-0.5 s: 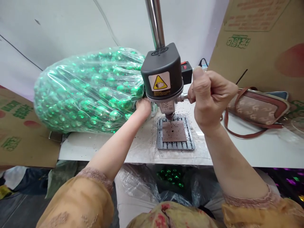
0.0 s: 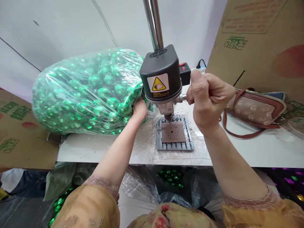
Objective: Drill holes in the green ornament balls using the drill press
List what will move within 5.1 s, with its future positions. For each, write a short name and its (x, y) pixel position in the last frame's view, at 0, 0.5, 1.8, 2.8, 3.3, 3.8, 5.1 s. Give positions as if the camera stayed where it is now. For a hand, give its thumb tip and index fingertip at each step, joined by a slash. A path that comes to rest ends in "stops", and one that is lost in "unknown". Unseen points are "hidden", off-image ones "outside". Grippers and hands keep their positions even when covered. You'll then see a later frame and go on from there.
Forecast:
green faceted ornament ball: hidden (145, 98) (163, 132) (171, 128) stops
drill press lever with red knob: (191, 94) (191, 95) (189, 98) (190, 97) (189, 99) (189, 103) (187, 100)
left hand: (143, 102)/(144, 100) (150, 100)/(146, 95) (167, 132)/(162, 122) (176, 133)/(170, 123) stops
right hand: (195, 72)/(191, 101) (195, 72)/(191, 101) (195, 73)/(195, 101) (195, 74)/(198, 100) (196, 81)/(198, 106) (197, 97)/(198, 117) (195, 82)/(196, 109)

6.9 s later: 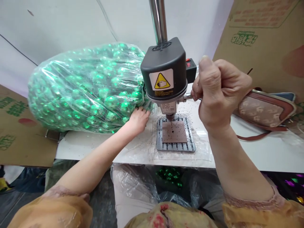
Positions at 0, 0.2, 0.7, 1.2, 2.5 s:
clear plastic bag of green ornaments: (88, 89) (88, 89) (88, 89) (66, 94) (66, 89)
drill press lever with red knob: (196, 92) (195, 92) (195, 81) (201, 75) (201, 75)
left hand: (144, 122)/(147, 116) (145, 124)/(146, 116) (138, 133)/(146, 126) (126, 131)/(122, 122) (125, 109)/(126, 108)
right hand: (205, 60)/(202, 93) (203, 58)/(201, 93) (191, 36)/(191, 64) (150, 139)/(148, 137) (136, 95)/(141, 92)

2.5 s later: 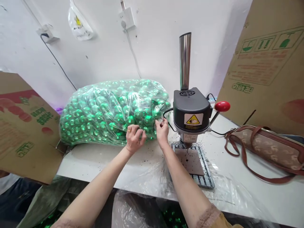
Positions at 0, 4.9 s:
left hand: (144, 130)/(144, 129) (172, 150)/(171, 146)

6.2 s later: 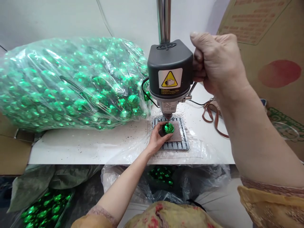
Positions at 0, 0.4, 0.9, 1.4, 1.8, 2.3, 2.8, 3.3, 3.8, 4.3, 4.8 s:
green faceted ornament ball: (169, 129) (169, 129) (169, 129) (169, 128) (169, 129) (172, 176) hidden hidden hidden hidden hidden
green faceted ornament ball: hidden hidden hidden hidden hidden hidden hidden (150, 112) (161, 125) (166, 126) (168, 127)
drill press lever with red knob: (196, 81) (198, 95) (198, 104) (198, 106) (195, 108) (197, 96) stops
left hand: (173, 133)/(168, 123) (173, 133)/(168, 123) (173, 133)/(168, 123) (173, 133)/(168, 123) (173, 133)/(168, 123) (179, 185)/(176, 167) (148, 112)/(148, 110) (151, 117)/(150, 111) (161, 124)/(155, 121) (169, 130)/(162, 122) (172, 132)/(166, 123)
right hand: (185, 34)/(201, 59) (202, 64)/(207, 99) (205, 96)/(211, 120) (199, 109)/(207, 126) (197, 115)/(205, 129) (210, 67)/(210, 100) (211, 68)/(209, 102) (212, 70)/(209, 103) (214, 70)/(210, 103) (211, 71)/(208, 103) (211, 74)/(209, 105)

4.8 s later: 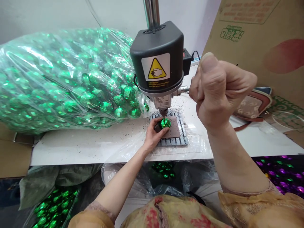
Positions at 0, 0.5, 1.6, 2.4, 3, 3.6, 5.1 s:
green faceted ornament ball: (165, 124) (166, 124) (164, 130) hidden hidden hidden hidden
green faceted ornament ball: hidden hidden hidden hidden (156, 120) (154, 122) (166, 124)
left hand: (169, 128)/(163, 119) (171, 128)/(164, 119) (170, 136)/(163, 128) (143, 112)/(146, 109) (153, 117)/(152, 114) (150, 116)/(153, 118) (171, 128)/(165, 117)
right hand: (205, 59)/(205, 99) (203, 78)/(205, 110) (207, 40)/(202, 90) (210, 48)/(201, 94) (213, 55)/(203, 96) (211, 56)/(203, 94) (209, 56)/(203, 97)

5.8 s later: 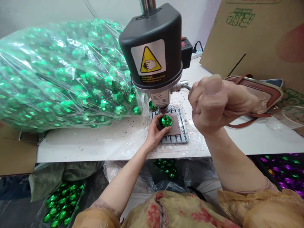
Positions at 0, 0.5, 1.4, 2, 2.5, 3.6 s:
green faceted ornament ball: (166, 121) (166, 121) (174, 168) hidden hidden hidden
green faceted ornament ball: (152, 105) (152, 105) (152, 105) (154, 111) (156, 114) (168, 122)
drill press lever with red knob: (192, 91) (192, 94) (190, 85) (193, 81) (195, 81) (196, 82)
left hand: (171, 127)/(164, 115) (172, 126)/(164, 115) (179, 181)/(182, 169) (158, 107)/(156, 104) (153, 111)/(151, 108) (170, 127)/(164, 116)
right hand: (206, 81)/(207, 111) (199, 99)/(205, 119) unknown

